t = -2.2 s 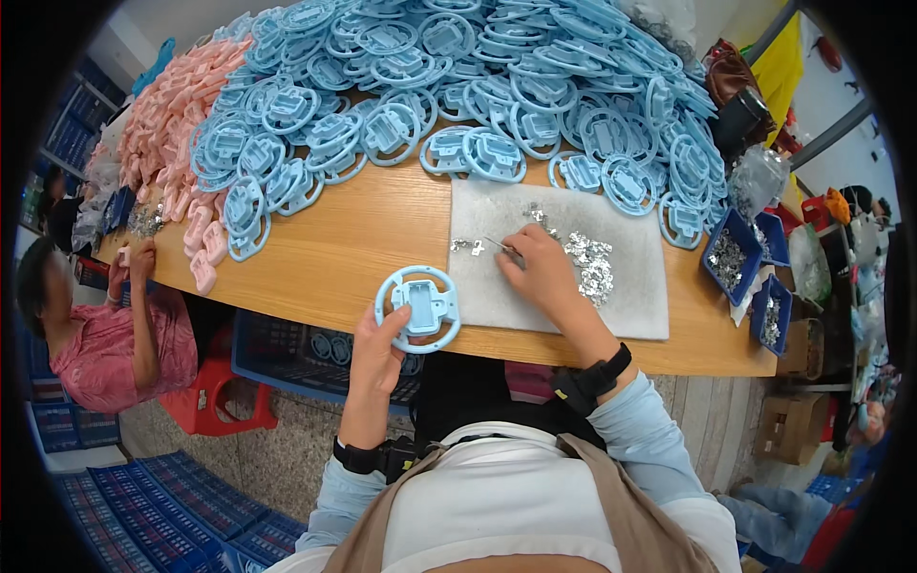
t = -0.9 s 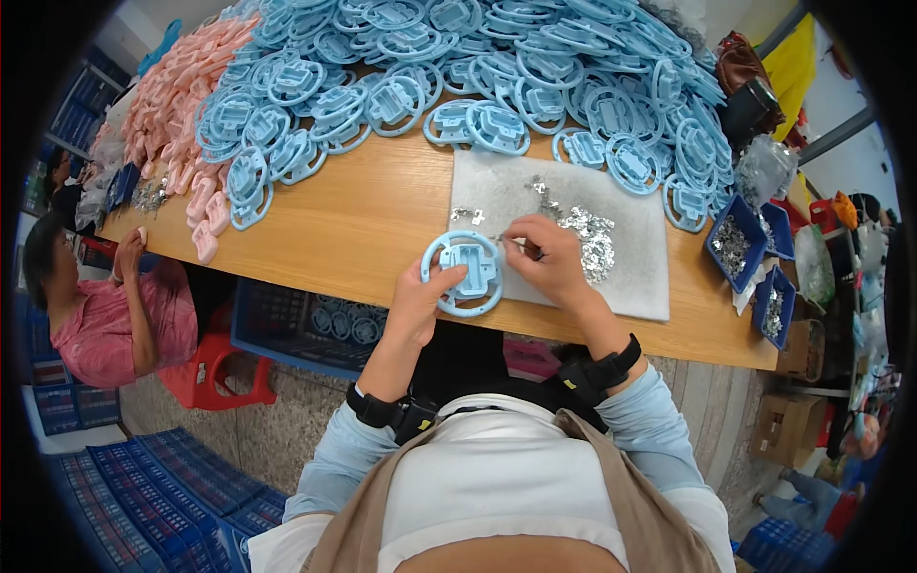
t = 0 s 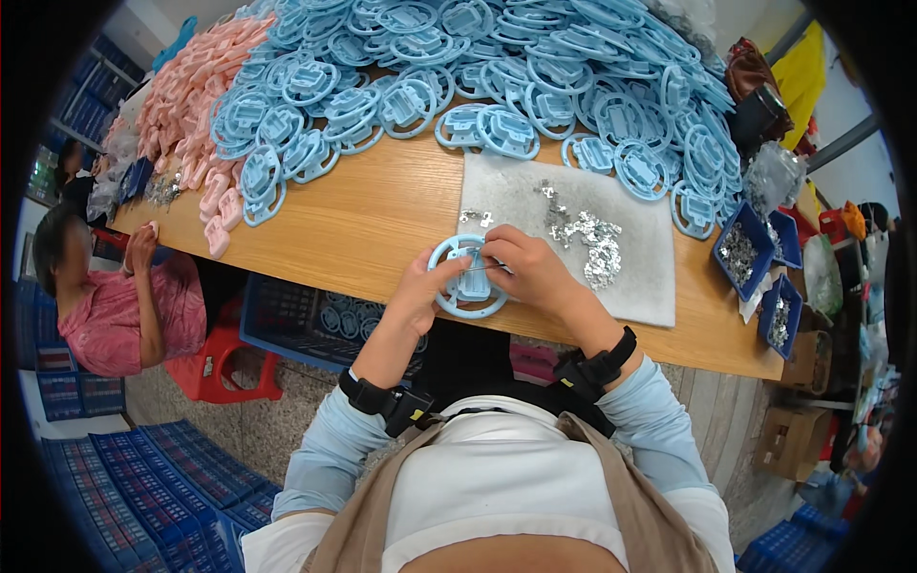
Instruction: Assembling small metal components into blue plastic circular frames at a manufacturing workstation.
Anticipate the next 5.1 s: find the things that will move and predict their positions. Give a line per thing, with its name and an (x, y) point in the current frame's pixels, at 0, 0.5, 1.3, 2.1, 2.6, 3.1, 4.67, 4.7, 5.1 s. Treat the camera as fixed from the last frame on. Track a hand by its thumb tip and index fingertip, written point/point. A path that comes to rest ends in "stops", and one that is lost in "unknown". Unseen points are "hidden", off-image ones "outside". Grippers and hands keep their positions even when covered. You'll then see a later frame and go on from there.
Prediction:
blue plastic circular frame: (468, 276) (468, 284) (469, 283) (467, 284) (503, 299) (476, 277) (493, 278) stops
thin metal tool: (496, 265) (483, 268) hidden hidden (598, 273) (580, 270) hidden hidden hidden
left hand: (464, 258)/(459, 248) (469, 252)/(471, 256) (466, 261)/(471, 258) (460, 273)/(463, 266) (499, 292)/(501, 276) (468, 262)/(468, 253) (486, 265)/(485, 255) (485, 263)/(484, 253) (483, 256)/(487, 250)
right hand: (492, 267)/(486, 255) (489, 274)/(477, 256) (499, 265)/(495, 234) (491, 295)/(490, 259) (585, 271)/(584, 258) (576, 272)/(578, 269) (512, 280)/(506, 261) (514, 282)/(507, 260) (523, 286)/(508, 257)

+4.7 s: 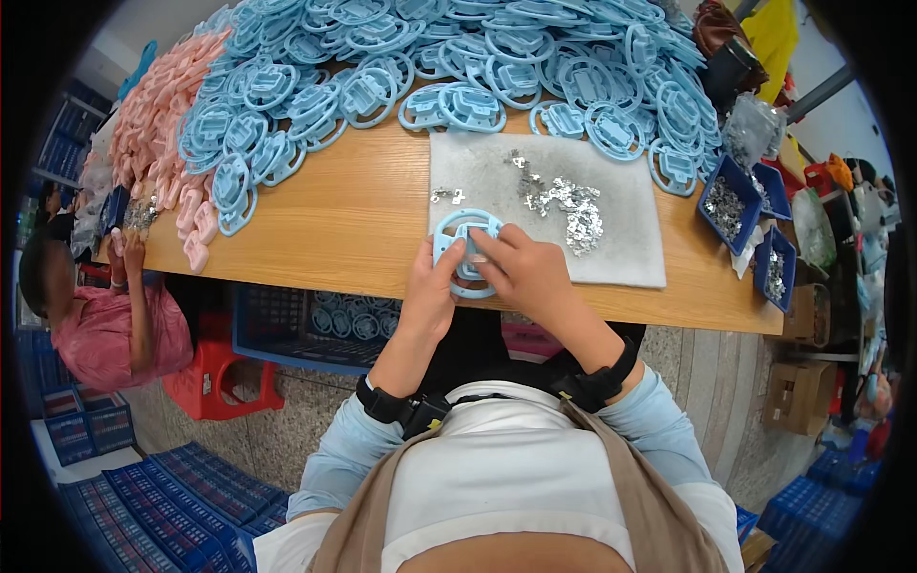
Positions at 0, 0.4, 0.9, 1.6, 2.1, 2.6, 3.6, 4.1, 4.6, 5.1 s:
blue plastic circular frame: (468, 254) (473, 251) (486, 243) (498, 280) (483, 275) (480, 267) (494, 266) (492, 274) stops
thin metal tool: hidden hidden hidden hidden hidden (530, 155) (510, 181) (505, 212) (503, 257) (541, 235)
left hand: (460, 242)/(460, 232) (458, 235)/(462, 228) (475, 230)/(474, 218) (489, 268)/(504, 265) (480, 252)/(479, 251) (477, 245)/(477, 247) (485, 231)/(487, 221) (486, 235)/(487, 228) (478, 239)/(484, 230) (481, 243)/(486, 235)
right hand: (492, 257)/(482, 235) (503, 261)/(484, 232) (513, 253)/(489, 220) (530, 257)/(519, 242) (534, 254)/(528, 243) (530, 166)/(527, 162) (499, 212)/(497, 213) (508, 239)/(510, 229) (511, 265)/(512, 257) (508, 261)/(509, 235)

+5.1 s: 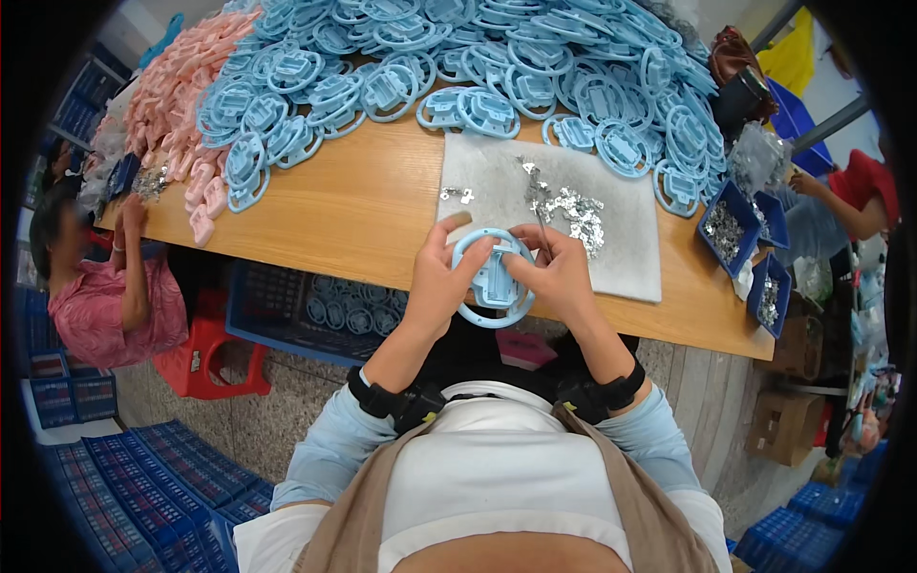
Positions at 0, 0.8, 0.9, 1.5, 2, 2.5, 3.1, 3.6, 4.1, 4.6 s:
blue plastic circular frame: (494, 278) (338, 326) hidden hidden hidden hidden hidden hidden hidden hidden
blue plastic circular frame: (489, 113) (489, 113) (484, 109) (459, 155) (429, 232) (451, 240) (467, 248) stops
thin metal tool: (545, 241) hidden hidden hidden (479, 177) (485, 203) (494, 241) (489, 245) hidden hidden
left hand: (486, 242)/(491, 236) (312, 313)/(306, 301) (311, 304)/(310, 294) (400, 222)/(434, 224) (428, 233)/(435, 218) (439, 224)/(448, 219) (461, 225)/(462, 224) (461, 222)/(464, 224) (464, 235)/(461, 224) (465, 235)/(462, 231)
right hand: (510, 262)/(513, 238) (497, 139)/(499, 133) (494, 138)/(493, 133) (485, 173)/(477, 154) (474, 186)/(468, 173) (486, 206)/(488, 201) (483, 234)/(481, 223) (485, 246)/(475, 227) (498, 241)/(484, 215) (495, 263)/(482, 238)

